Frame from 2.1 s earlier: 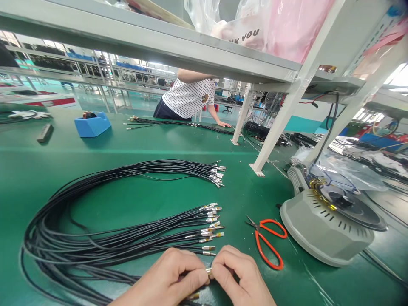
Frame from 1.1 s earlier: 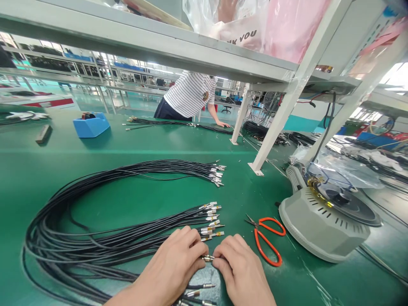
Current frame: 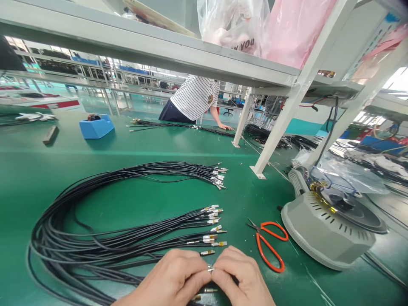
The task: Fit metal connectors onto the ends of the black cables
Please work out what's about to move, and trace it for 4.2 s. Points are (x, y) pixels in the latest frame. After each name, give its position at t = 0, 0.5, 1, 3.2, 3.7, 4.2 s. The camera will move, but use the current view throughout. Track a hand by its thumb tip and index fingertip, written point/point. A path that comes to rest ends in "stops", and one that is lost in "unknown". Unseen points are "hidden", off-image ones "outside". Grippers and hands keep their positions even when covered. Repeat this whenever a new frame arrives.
left hand: (212, 267)/(201, 295) (208, 269)/(210, 284) (203, 273)/(197, 299) unknown
right hand: (211, 267)/(217, 290) (215, 261)/(215, 281) (207, 271)/(208, 287) unknown

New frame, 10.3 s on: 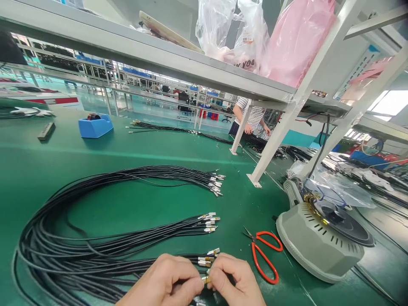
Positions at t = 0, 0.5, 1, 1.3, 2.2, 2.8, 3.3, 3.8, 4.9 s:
black cable with metal connector: (204, 279) (204, 281) (199, 297) (199, 297) (199, 297) (199, 297) hidden hidden hidden
black cable with metal connector: hidden hidden (187, 264) (185, 260) (201, 274) (202, 281) (210, 287) (211, 278) (217, 277)
left hand: (200, 278)/(199, 299) (203, 281)/outside unknown
right hand: (209, 267)/(206, 292) (206, 272)/(204, 297) (211, 269)/(205, 275) (205, 267)/(201, 270) (210, 267)/(207, 283) (206, 274)/(210, 296) (229, 249)/(230, 265) (229, 280)/(229, 286) (220, 274)/(224, 289)

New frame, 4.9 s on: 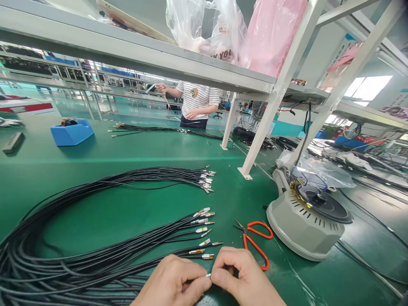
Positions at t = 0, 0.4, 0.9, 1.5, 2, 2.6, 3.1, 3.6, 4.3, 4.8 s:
black cable with metal connector: (208, 275) (205, 300) (205, 300) (205, 300) (205, 300) (205, 300) (205, 300) (205, 300) hidden hidden
black cable with metal connector: (205, 257) (205, 257) (206, 263) (209, 266) (206, 268) (206, 264) (208, 275) (207, 286) stops
black cable with metal connector: hidden hidden hidden hidden hidden hidden (200, 265) (199, 265) (201, 275) (202, 271)
left hand: (208, 280)/(187, 296) (196, 257)/(194, 272) (202, 264)/(207, 271) (209, 265)/(204, 290) (206, 267)/(201, 293) (207, 265)/(197, 294) (196, 256)/(194, 271) (197, 263)/(190, 285) (201, 275)/outside (202, 267)/(201, 289)
right hand: (210, 272)/(214, 287) (219, 263)/(214, 260) (213, 262)/(216, 271) (212, 264)/(216, 274) (207, 267)/(208, 277) (216, 246)/(212, 263) (212, 262)/(209, 271) (206, 257)/(208, 271) (199, 271)/(207, 283) (203, 263)/(209, 275)

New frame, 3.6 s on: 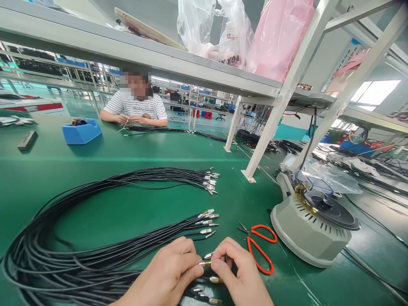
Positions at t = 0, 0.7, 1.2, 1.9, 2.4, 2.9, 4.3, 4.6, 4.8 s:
black cable with metal connector: (205, 264) (207, 274) (207, 270) (203, 269) (202, 272) (212, 284) hidden hidden hidden
black cable with metal connector: hidden hidden hidden hidden hidden (220, 268) (211, 262) (211, 264) (213, 265)
left hand: (202, 263)/(195, 285) (207, 274)/outside (208, 266)/(207, 289) (196, 273)/(194, 294) (197, 274)/(195, 295) (199, 248)/(203, 257) (207, 267)/(207, 279) (208, 265)/(211, 283) (209, 267)/(211, 286)
right hand: (211, 257)/(213, 272) (205, 271)/(212, 282) (208, 263)/(214, 275) (205, 267)/(207, 277) unknown

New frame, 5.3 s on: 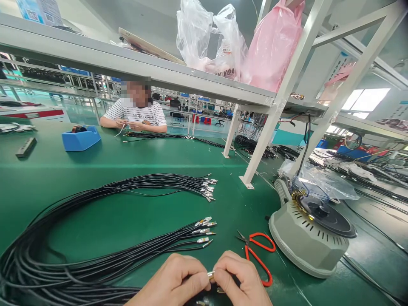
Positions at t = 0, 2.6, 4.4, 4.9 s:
black cable with metal connector: (210, 275) (225, 288) (223, 281) (218, 286)
left hand: (210, 275)/(208, 300) (224, 288)/outside (217, 280)/(215, 299) (224, 283)/(208, 304)
right hand: (212, 268)/(215, 290) (227, 279)/(229, 298) (231, 271)/(227, 289) (228, 277)/(230, 301)

